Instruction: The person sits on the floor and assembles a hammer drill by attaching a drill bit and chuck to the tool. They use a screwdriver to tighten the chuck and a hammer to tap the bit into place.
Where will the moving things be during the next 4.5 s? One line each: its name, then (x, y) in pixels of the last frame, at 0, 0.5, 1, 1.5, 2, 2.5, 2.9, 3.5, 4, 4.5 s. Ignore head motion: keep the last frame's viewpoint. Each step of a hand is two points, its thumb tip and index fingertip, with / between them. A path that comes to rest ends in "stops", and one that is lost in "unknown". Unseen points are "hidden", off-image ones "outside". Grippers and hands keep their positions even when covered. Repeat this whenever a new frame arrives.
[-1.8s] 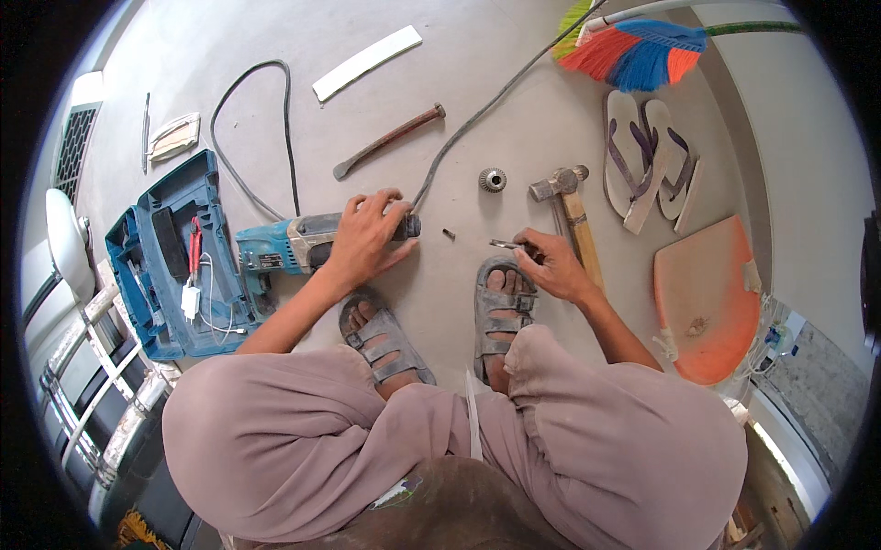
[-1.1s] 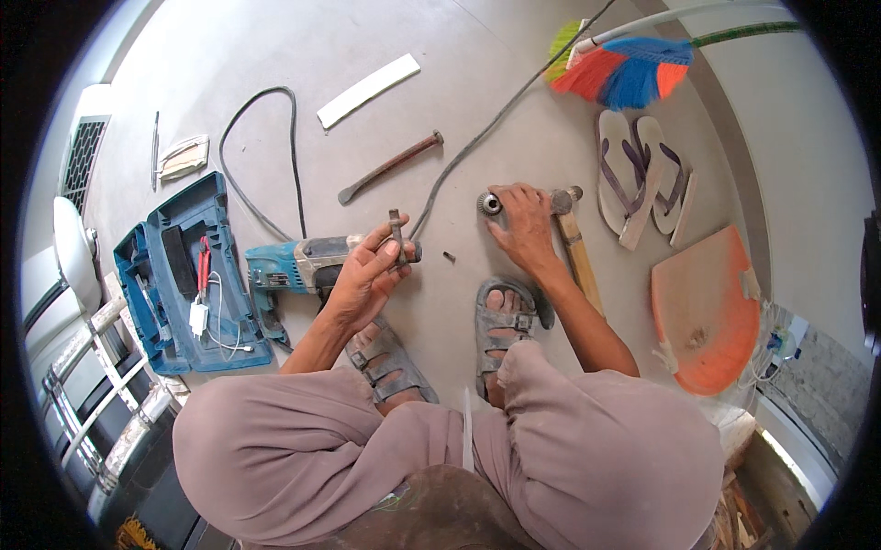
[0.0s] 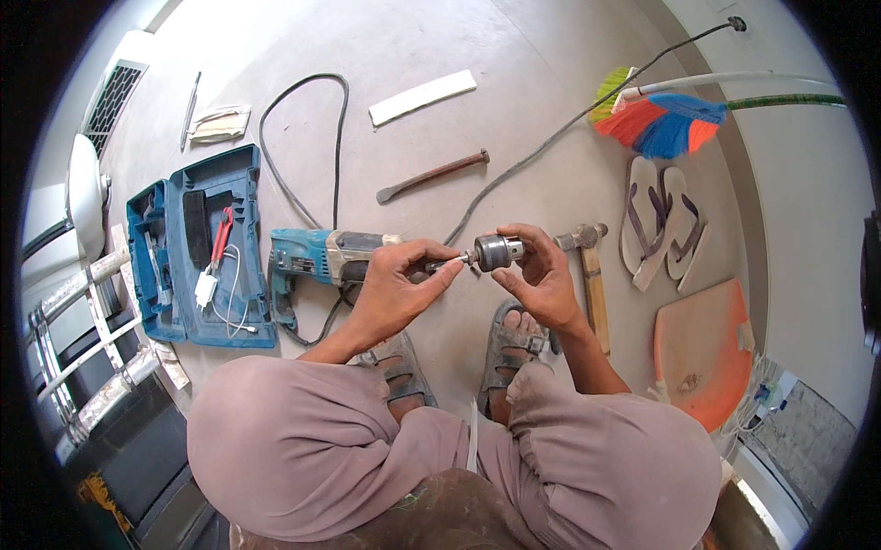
metal keyed drill chuck: (497, 252) (493, 258) (495, 257) (496, 259) (499, 258) (495, 264) (472, 252) (427, 301) (434, 288) (440, 285)
left hand: (456, 269)/(454, 257) (448, 250)/(447, 281) (458, 262)/(451, 255) (462, 267)/(458, 247) (460, 263)/(454, 257) (455, 248)/(457, 285) (467, 277)/(466, 252) (455, 318)/(454, 282) (454, 301)/(452, 270) (463, 304)/(462, 273)
right hand: (493, 274)/(499, 229) (485, 282)/(493, 240) (491, 265)/(494, 245) (490, 271)/(499, 245) (490, 272)/(499, 245) (489, 276)/(498, 249) (470, 262)/(474, 243) (487, 278)/(482, 266) (493, 274)/(489, 256) (464, 304)/(450, 287)

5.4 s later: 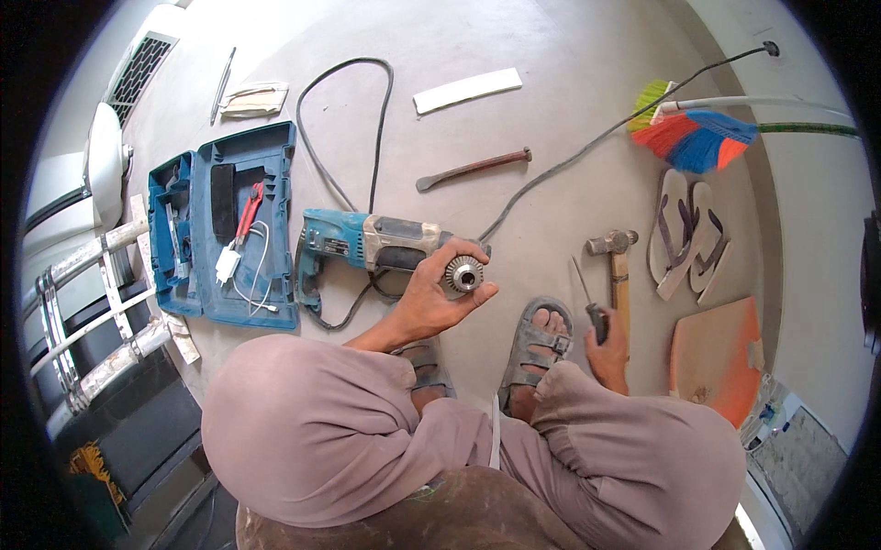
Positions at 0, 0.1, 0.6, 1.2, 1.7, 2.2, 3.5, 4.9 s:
metal keyed drill chuck: (464, 274) (457, 280) (448, 285) (458, 298) (454, 324) (456, 339) hidden (451, 353)
screwdriver with dark gray handle: (592, 308) (609, 299) (542, 305) (526, 309) (523, 312) (522, 323) (503, 348) (501, 346)
left hand: (491, 290)/(482, 261) (490, 291)/(478, 268) (479, 292)/(467, 278) (480, 310)/(467, 295) (471, 336)/(457, 326) (468, 353)/(461, 343) unknown
right hand: (590, 329)/(603, 309) (608, 329)/(620, 305) (590, 335)/(585, 308) (566, 343)/(556, 328) (557, 321)/(533, 273) (549, 331)/(531, 285) (509, 363)/(491, 343) (540, 369)/(527, 363)

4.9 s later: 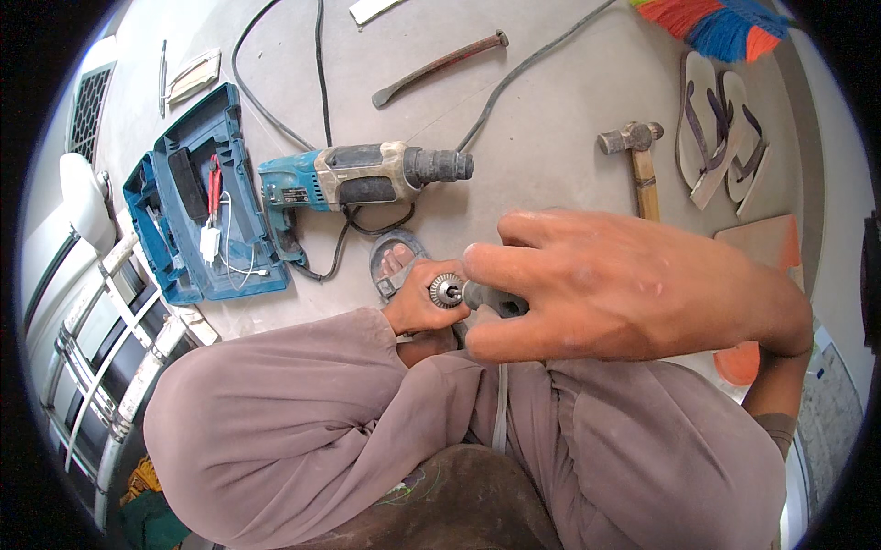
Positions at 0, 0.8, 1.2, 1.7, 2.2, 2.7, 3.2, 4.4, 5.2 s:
metal keyed drill chuck: (446, 290) (444, 300) (444, 298) (457, 280) (455, 277) (450, 251) (369, 163) (373, 163) (390, 153)
steel chuck adapter shank: hidden hidden hidden hidden hidden (412, 264) (314, 153) (329, 136) (347, 128)
screwdriver with dark gray handle: (482, 296) (500, 260) (489, 288) (533, 254) (534, 260) (556, 236) (499, 207) (487, 223) (494, 216)
left hand: (468, 311)/(466, 292) (467, 317)/(464, 304) (467, 314)/(463, 302) (478, 300)/(459, 283) (464, 294)/(450, 277) (442, 285)/(443, 232) (307, 152)/(380, 123) (293, 155)/(364, 121) (358, 144)/(373, 122)
right hand: (530, 335)/(507, 330) (513, 303)/(488, 285) (532, 315)/(500, 311) (576, 271)/(559, 232) (577, 261)/(566, 235) (589, 229)/(577, 227) (527, 230)/(521, 205) (515, 218)/(493, 223) (512, 219)/(500, 211)

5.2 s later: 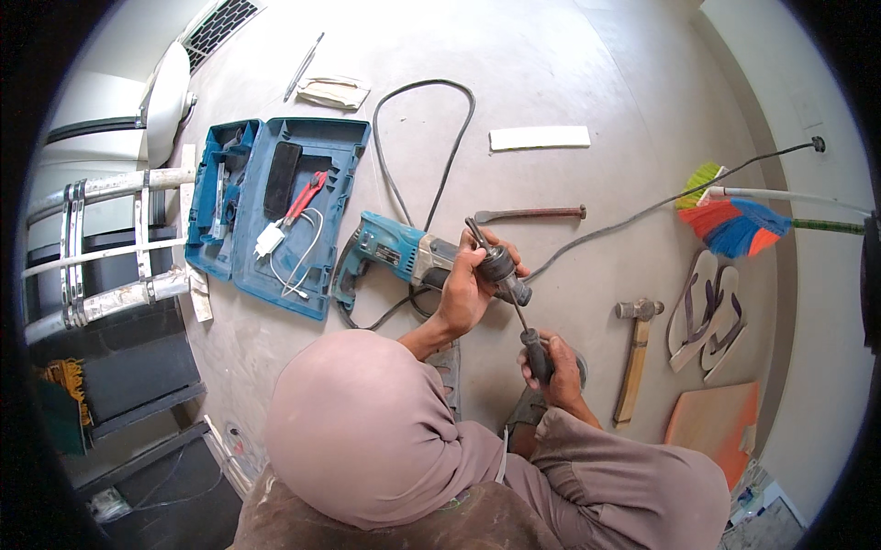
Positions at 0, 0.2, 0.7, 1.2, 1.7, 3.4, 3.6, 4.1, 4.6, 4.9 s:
metal keyed drill chuck: (497, 267) (499, 267) (513, 261) (494, 256) (489, 256) (474, 260) (473, 266) (457, 255) (456, 252) (486, 272)
steel chuck adapter shank: (476, 234) (479, 235) (496, 228) (476, 221) (466, 227) (449, 234) (444, 240) (431, 228) (440, 220) (478, 265)
screwdriver with dark gray handle: (530, 338) (536, 335) (553, 327) (538, 334) (533, 330) (520, 332) (519, 335) (513, 318) (594, 312) (589, 316)
left hand: (480, 249)/(495, 239) (480, 251)/(494, 242) (502, 243)/(511, 240) (485, 229)/(494, 231) (477, 231)/(490, 239) (465, 232)/(478, 243) (460, 234)/(475, 247) (435, 219)/(454, 231) (455, 243)/(457, 222) (501, 293)/(494, 242)
right hand: (544, 344)/(534, 336) (544, 345)/(538, 335) (558, 339)/(559, 331) (556, 339)/(530, 320) (524, 346)/(524, 316) (519, 354)/(523, 319) (519, 356)/(521, 321) (524, 345)/(525, 310) (590, 337)/(605, 309) (584, 341)/(602, 315)

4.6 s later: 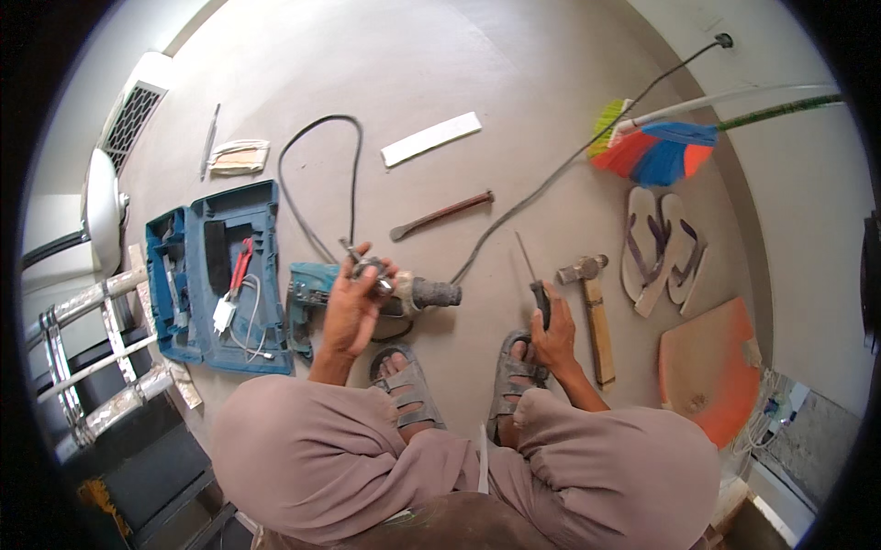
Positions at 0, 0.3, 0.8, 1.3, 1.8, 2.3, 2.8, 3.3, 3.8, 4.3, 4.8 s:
metal keyed drill chuck: (374, 276) (401, 288) (421, 304) (438, 339) (471, 360) (471, 382) (455, 361) (451, 353) (448, 335) (469, 359) (443, 347)
steel chuck adapter shank: (351, 252) (391, 283) (428, 307) (474, 345) (478, 353) (482, 361) (485, 368) (485, 354) (479, 344) hidden hidden
left hand: (369, 269)/(369, 248) (421, 302)/(399, 257) (437, 319)/(417, 275) (465, 350)/(450, 319) (486, 377)/(483, 342) (480, 399)/(483, 369) (473, 379)/(470, 351) (463, 371)/(462, 342) (459, 356)/(450, 315) (472, 379)/(482, 342) (459, 361)/(462, 347)
right hand: (539, 313)/(545, 282) (537, 318)/(546, 287) (534, 311)/(540, 283) (461, 355)/(458, 337) (472, 371)/(460, 349) (482, 390)/(466, 374) (482, 380)/(478, 368) (482, 358)/(481, 353) (473, 355)/(472, 345) (478, 363)/(468, 347) (518, 321)/(524, 285)

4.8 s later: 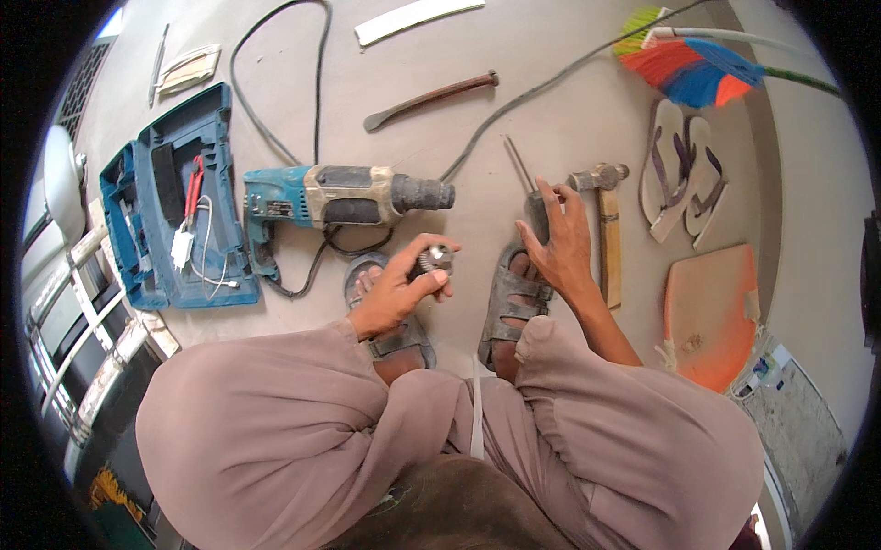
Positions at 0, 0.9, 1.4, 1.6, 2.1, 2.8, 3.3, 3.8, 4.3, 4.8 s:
metal keyed drill chuck: (434, 263) (408, 306) (415, 304) (416, 300) (425, 305) (425, 304) (424, 299) stops
screwdriver with dark gray handle: (534, 198) (496, 304) (489, 300) (491, 294) (495, 311) (492, 310) (491, 304) (480, 301) stops
left hand: (454, 281)/(456, 261) (435, 314)/(425, 307) (440, 310)/(430, 302) (440, 307)/(429, 299) (436, 314)/(424, 301) (435, 309)/(427, 297) (434, 308)/(427, 298) (434, 307)/(424, 298) (431, 311)/(425, 299) (429, 305)/(421, 292)
right hand: (522, 231)/(533, 188) (553, 330)/(522, 311) (535, 321)/(518, 306) (524, 310)/(510, 293) (509, 324)/(491, 301) (513, 306)/(494, 294) (515, 313)/(490, 285) (520, 315)/(479, 301) (520, 318)/(495, 295) (519, 319)/(502, 292)

